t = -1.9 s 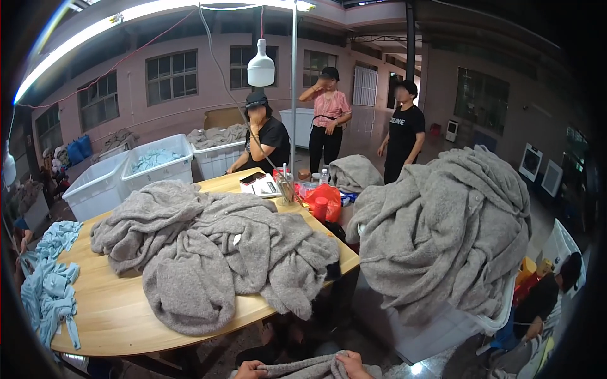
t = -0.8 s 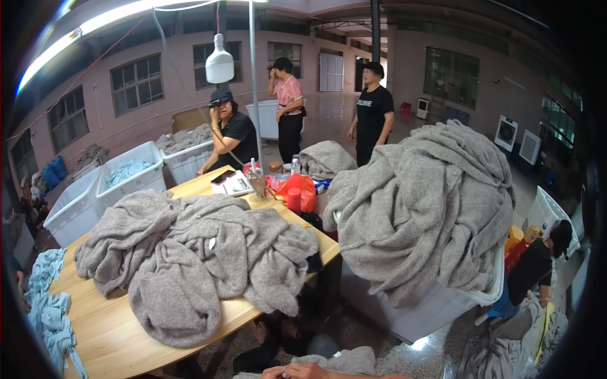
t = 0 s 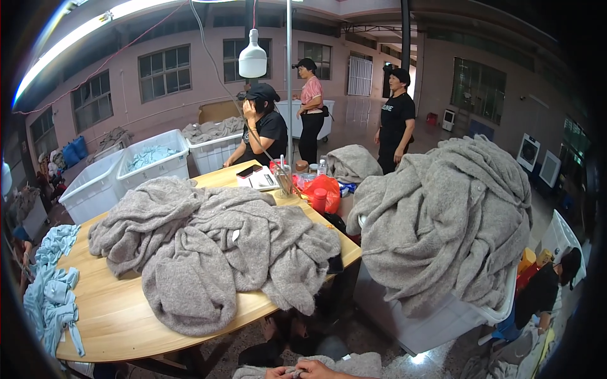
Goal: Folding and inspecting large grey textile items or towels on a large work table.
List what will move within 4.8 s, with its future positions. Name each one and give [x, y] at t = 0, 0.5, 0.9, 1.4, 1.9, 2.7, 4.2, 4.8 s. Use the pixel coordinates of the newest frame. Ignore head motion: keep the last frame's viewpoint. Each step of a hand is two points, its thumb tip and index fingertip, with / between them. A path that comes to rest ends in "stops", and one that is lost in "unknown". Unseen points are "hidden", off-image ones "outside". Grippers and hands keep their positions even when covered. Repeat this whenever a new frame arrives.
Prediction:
grey fuzzy buttoned cardigan: [311, 366] [303, 374] [306, 376] [300, 377] outside [301, 376] [305, 370] [304, 371]
left hand: [299, 373]/[299, 373] [290, 374]/[291, 372] [295, 368]/[294, 364] [293, 372]/[292, 374] [288, 374]/[287, 373] [282, 363]/[282, 365] [275, 363]/[274, 364] [299, 371]/[301, 375]
right hand: [300, 374]/[297, 373] [297, 373]/[295, 370] [319, 360]/[316, 356] [314, 369]/[311, 357] [304, 373]/[306, 373] [314, 365]/[316, 359] [346, 357]/[344, 352] [309, 378]/[308, 377]

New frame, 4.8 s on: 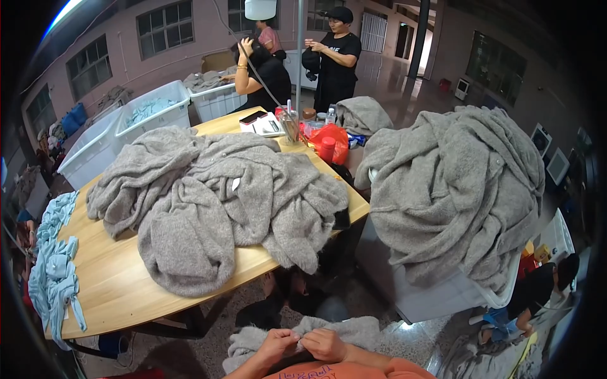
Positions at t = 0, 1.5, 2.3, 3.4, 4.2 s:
right hand: [308, 345]/[307, 344] [298, 339]/[302, 340] [298, 336]/[302, 337] [296, 340]/[300, 341] [298, 342]/[297, 341]

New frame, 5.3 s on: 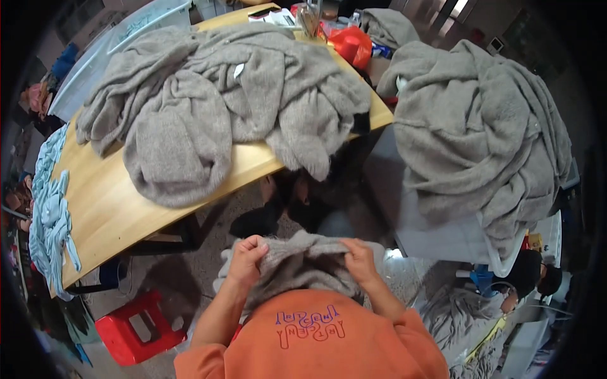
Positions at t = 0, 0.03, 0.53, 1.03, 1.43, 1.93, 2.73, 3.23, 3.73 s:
left hand: [270, 245]/[269, 247] [269, 246]/[267, 248] [299, 260]/[298, 263] [296, 263]/[297, 267] [296, 258]/[298, 259] [292, 259]/[291, 258] [293, 256]/[290, 258] stops
right hand: [345, 254]/[340, 244] [349, 253]/[344, 242] [317, 277]/[310, 273] [309, 272]/[306, 270] [306, 264]/[300, 260] [302, 267]/[297, 263] [301, 260]/[302, 259] stops

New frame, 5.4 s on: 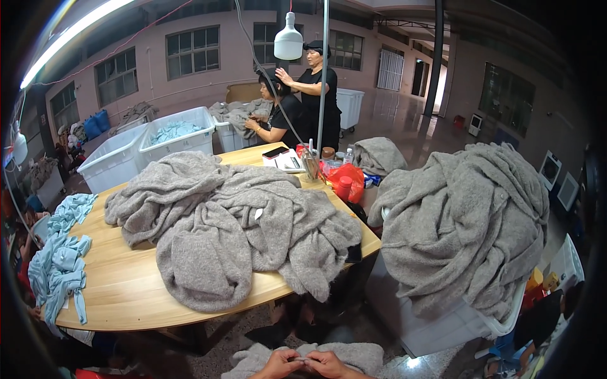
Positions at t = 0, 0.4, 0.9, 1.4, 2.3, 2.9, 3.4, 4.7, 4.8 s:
left hand: [304, 362]/[303, 362] [300, 363]/[297, 363] [294, 353]/[292, 356] [293, 351]/[293, 353] [291, 349]/[288, 353] [289, 347]/[289, 350] [301, 358]/[300, 359] [299, 362]/[298, 364] [301, 366]/[301, 365]
right hand: [306, 364]/[303, 362] [304, 363]/[302, 365] [320, 369]/[314, 356] [323, 371]/[321, 361] [339, 357]/[337, 350] [336, 357]/[334, 349] [323, 367]/[321, 363] [308, 365]/[306, 364] [310, 365]/[306, 364]

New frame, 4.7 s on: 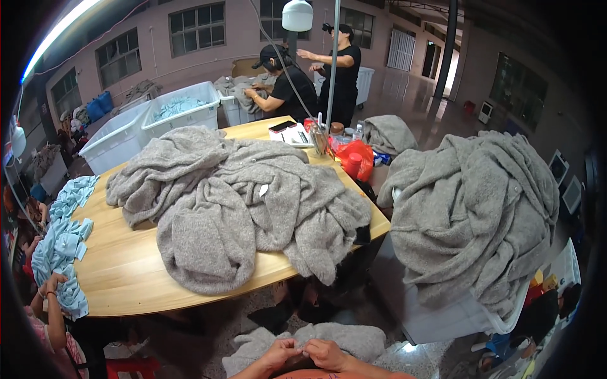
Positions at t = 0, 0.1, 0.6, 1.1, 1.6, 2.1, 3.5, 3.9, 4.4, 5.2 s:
grey fuzzy buttoned cardigan: [305, 343] [307, 342] [308, 339] [312, 336] [315, 335] [318, 335] [318, 335] [313, 334] [314, 334] [304, 344]
left hand: [301, 348]/[301, 351] [304, 353]/[303, 352] [303, 349]/[305, 350] [304, 349]/[306, 352] [303, 347]/[301, 346] [299, 349]/[299, 350] [302, 349]/[301, 349] [300, 343]/[296, 346] [291, 345]/[290, 341] [305, 354]/[300, 353]

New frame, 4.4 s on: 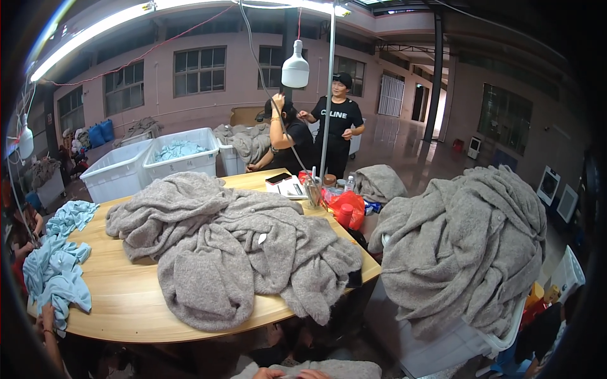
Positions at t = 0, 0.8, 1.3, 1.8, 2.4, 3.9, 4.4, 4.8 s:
grey fuzzy buttoned cardigan: [311, 369] [301, 378] outside outside outside outside [331, 374] [490, 156]
left hand: [288, 378]/[288, 375] outside outside outside outside outside [289, 339]/[280, 323] [536, 186]/[509, 131]
right hand: outside/[303, 377] outside outside outside outside outside outside [445, 322]/[460, 305]

